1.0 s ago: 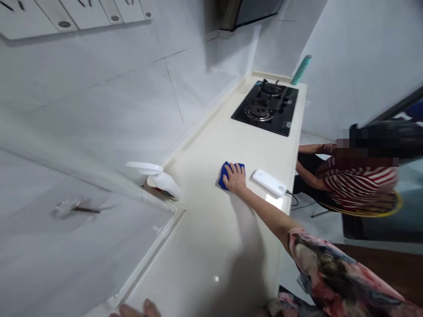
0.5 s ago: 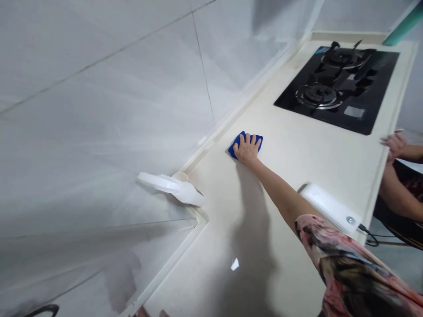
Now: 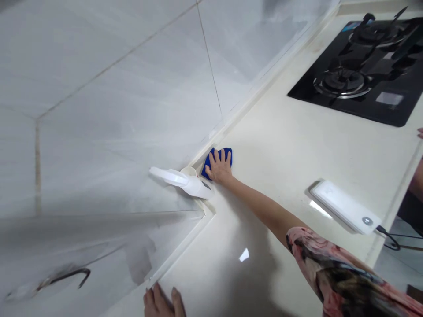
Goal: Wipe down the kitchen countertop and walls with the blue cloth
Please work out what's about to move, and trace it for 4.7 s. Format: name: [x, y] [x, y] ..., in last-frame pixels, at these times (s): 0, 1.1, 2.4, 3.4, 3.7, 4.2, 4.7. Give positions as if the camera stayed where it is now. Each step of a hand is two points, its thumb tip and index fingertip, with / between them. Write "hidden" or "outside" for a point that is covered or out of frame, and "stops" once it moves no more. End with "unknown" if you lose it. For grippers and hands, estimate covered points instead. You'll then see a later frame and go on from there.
blue cloth: [217, 163] [230, 252] [144, 316] [150, 315] outside [137, 292] [132, 259]
left hand: [174, 290]/[154, 282] [173, 296]/[157, 286] outside outside outside [142, 288]/[140, 268] [138, 253]/[137, 238]
right hand: [206, 166]/[210, 153] [221, 263]/[214, 240] outside/[129, 314] outside/[135, 305] outside outside/[270, 313] unknown

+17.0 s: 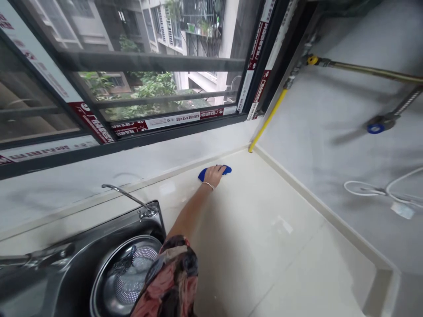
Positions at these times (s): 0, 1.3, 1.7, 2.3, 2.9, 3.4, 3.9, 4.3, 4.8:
blue cloth: [214, 173] [183, 184] [217, 220] outside outside outside outside outside outside
left hand: [220, 172]/[226, 168] [196, 188]/[193, 178] [227, 234]/[229, 217] outside outside outside outside outside outside/[239, 315]

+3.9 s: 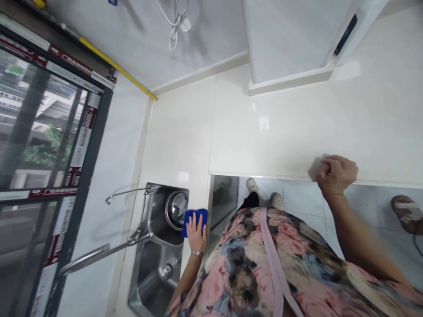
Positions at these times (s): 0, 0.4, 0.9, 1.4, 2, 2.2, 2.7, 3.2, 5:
blue cloth: [195, 223] [198, 216] [203, 182] [203, 177] [198, 244] [195, 277] [199, 229] [203, 179] [201, 203]
left hand: [202, 224]/[201, 214] [205, 220]/[209, 213] [213, 184]/[205, 170] [214, 177]/[206, 164] [208, 246]/[201, 229] [205, 273]/[196, 257] [210, 223]/[201, 211] [214, 177]/[206, 164] [212, 200]/[204, 187]

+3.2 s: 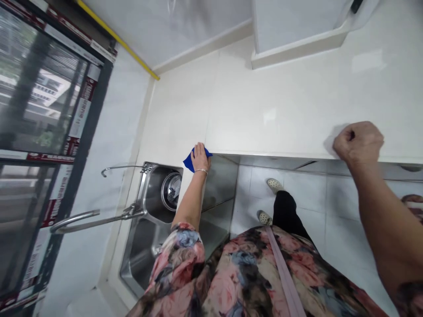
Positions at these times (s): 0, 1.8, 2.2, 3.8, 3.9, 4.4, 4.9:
blue cloth: [197, 159] [193, 183] [198, 158] [192, 181] [195, 170] [196, 156] [190, 187]
left hand: [208, 158]/[201, 144] [205, 180]/[197, 167] [208, 159]/[200, 145] [205, 182]/[195, 166] [207, 171]/[196, 156] [209, 156]/[200, 140] [202, 185]/[194, 171]

